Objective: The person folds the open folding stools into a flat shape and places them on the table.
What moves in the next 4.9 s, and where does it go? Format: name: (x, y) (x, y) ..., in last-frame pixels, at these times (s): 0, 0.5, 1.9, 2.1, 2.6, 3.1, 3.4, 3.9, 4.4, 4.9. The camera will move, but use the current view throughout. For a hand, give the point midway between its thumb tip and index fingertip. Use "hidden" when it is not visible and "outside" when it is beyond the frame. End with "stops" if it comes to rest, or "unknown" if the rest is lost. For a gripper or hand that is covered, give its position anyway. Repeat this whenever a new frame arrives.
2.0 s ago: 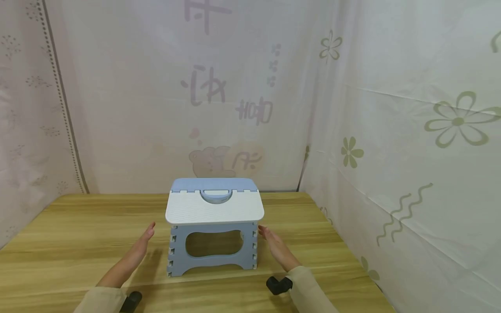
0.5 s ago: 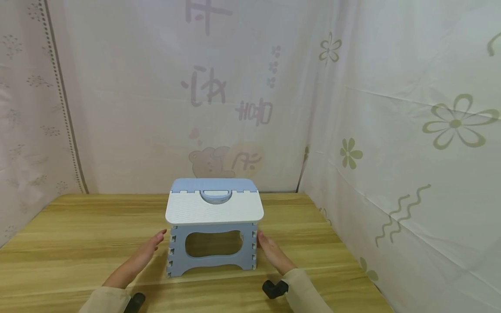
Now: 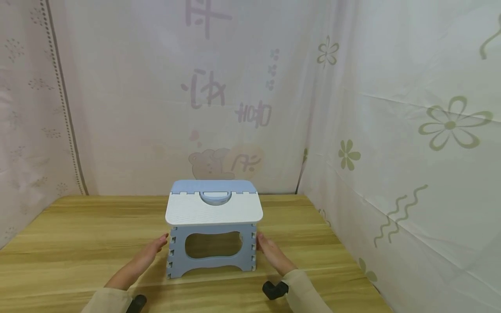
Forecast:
left hand: (175, 235) (177, 238) (194, 253) (194, 253) (194, 255) (194, 256) stops
right hand: (265, 233) (265, 235) (252, 248) (251, 247) stops

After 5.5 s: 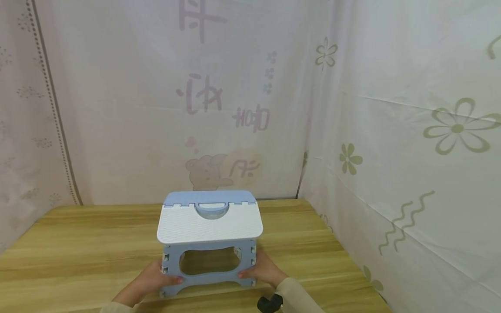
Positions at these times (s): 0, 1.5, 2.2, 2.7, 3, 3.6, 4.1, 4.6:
right hand: (247, 258) (247, 260) (247, 262) (247, 263) (247, 263) (247, 262) (248, 265) (250, 268)

